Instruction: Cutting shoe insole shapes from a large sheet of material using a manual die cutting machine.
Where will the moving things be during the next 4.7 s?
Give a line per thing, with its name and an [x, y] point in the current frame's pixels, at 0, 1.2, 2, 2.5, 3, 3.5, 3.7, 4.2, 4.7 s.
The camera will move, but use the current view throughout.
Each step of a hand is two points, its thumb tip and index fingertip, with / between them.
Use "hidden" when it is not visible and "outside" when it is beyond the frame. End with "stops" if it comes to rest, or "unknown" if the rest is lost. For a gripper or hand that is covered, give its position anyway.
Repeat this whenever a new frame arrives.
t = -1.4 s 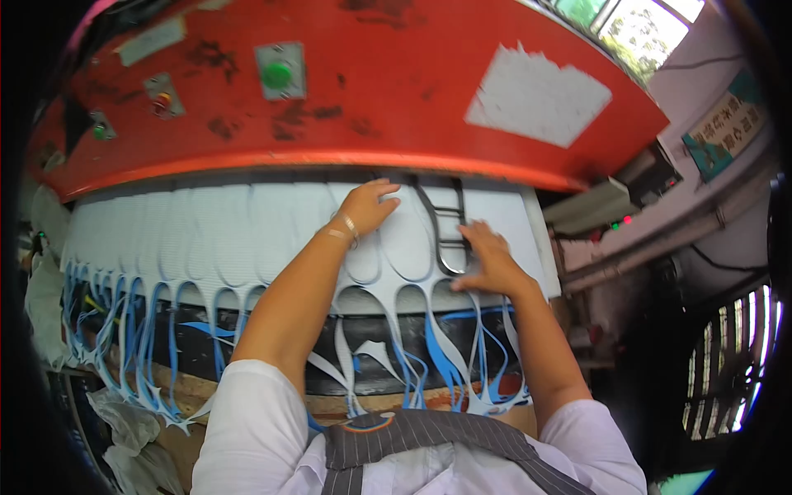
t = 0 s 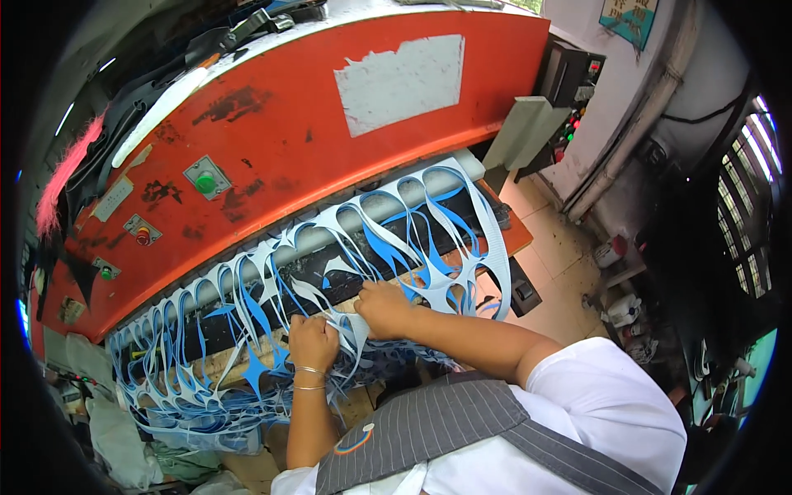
metal insole cutting die: hidden [375, 190] [434, 198] [344, 315] [327, 357] stops
large white and blue foam sheet: [309, 278] [277, 270] stops
stack of white and blue insoles: hidden hidden [411, 207] [304, 348] [153, 363] [319, 216] [302, 226] [322, 228] [252, 203]
left hand: [328, 325]/[325, 330] [391, 211]/[386, 208] [391, 248]/[369, 235] [317, 358]/[269, 313] [168, 362]/[164, 349] [332, 223]/[340, 219] [324, 241]/[328, 234] [301, 191]/[305, 185] [229, 174]/[212, 168]
right hand: [373, 331]/[367, 311] [397, 206]/[397, 203] [438, 222]/[421, 198] [359, 391]/[327, 356] [332, 248]/[343, 236] [351, 175]/[341, 200] [332, 175]/[347, 168] [355, 195]/[353, 200] [363, 184]/[365, 183]

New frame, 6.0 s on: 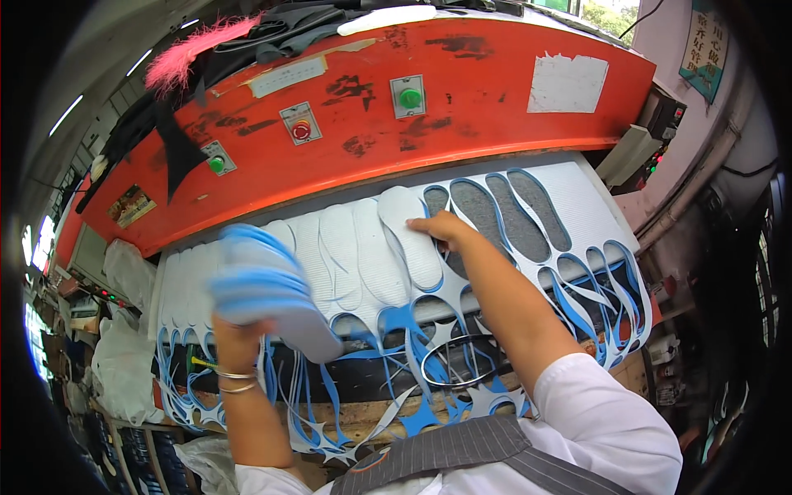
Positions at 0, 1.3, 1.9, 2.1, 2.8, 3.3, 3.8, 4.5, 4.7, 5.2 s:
stack of white and blue insoles: [272, 295] [278, 289] [363, 263] [365, 287] [303, 291] [291, 287] [340, 263] [361, 247] [235, 250] [244, 302]
left hand: [275, 320]/[268, 294] [294, 298]/[292, 263] [377, 295]/[395, 279] [372, 309]/[390, 293] [326, 298]/[317, 267] [290, 319]/[274, 277] [341, 263]/[343, 223] [374, 244]/[347, 212] [233, 255]/[209, 207] [244, 306]/[238, 277]
right hand: [408, 222]/[426, 232] [390, 274]/[417, 241] [456, 229]/[458, 235] [444, 233]/[438, 232] [420, 255]/[430, 234] [397, 220]/[417, 191] [371, 228]/[376, 221] [397, 217]/[378, 220] [376, 236]/[368, 243] [317, 255]/[325, 245]

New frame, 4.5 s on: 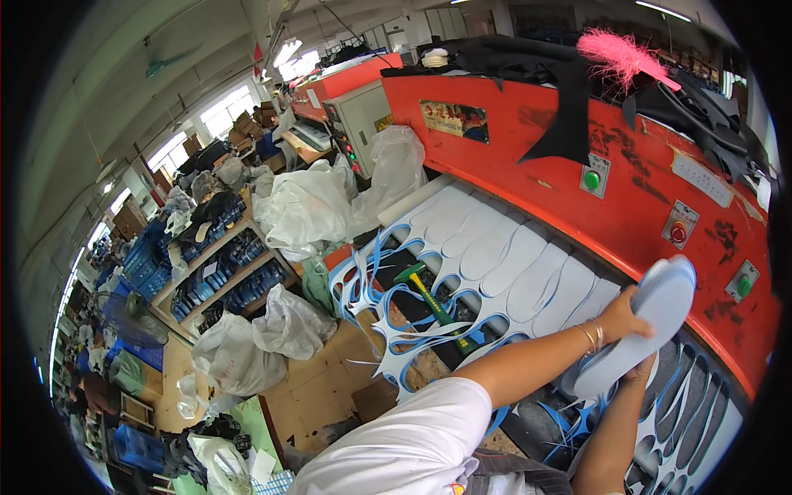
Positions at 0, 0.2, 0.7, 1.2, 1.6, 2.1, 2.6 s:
stack of white and blue insoles: [635, 329] [611, 258] [535, 279] [618, 302] [571, 312] [480, 275] [495, 219]
left hand: [648, 337]/[646, 295] [621, 266]/[608, 204] [539, 285]/[542, 256] [605, 323]/[634, 293] [555, 323]/[594, 333] [481, 298]/[504, 258] [482, 220]/[509, 212]
right hand: [651, 327]/[637, 315] [633, 327]/[621, 325] [583, 295]/[587, 291] [603, 302]/[600, 289] [623, 319]/[613, 306] [606, 293]/[624, 286] [567, 277]/[571, 276]

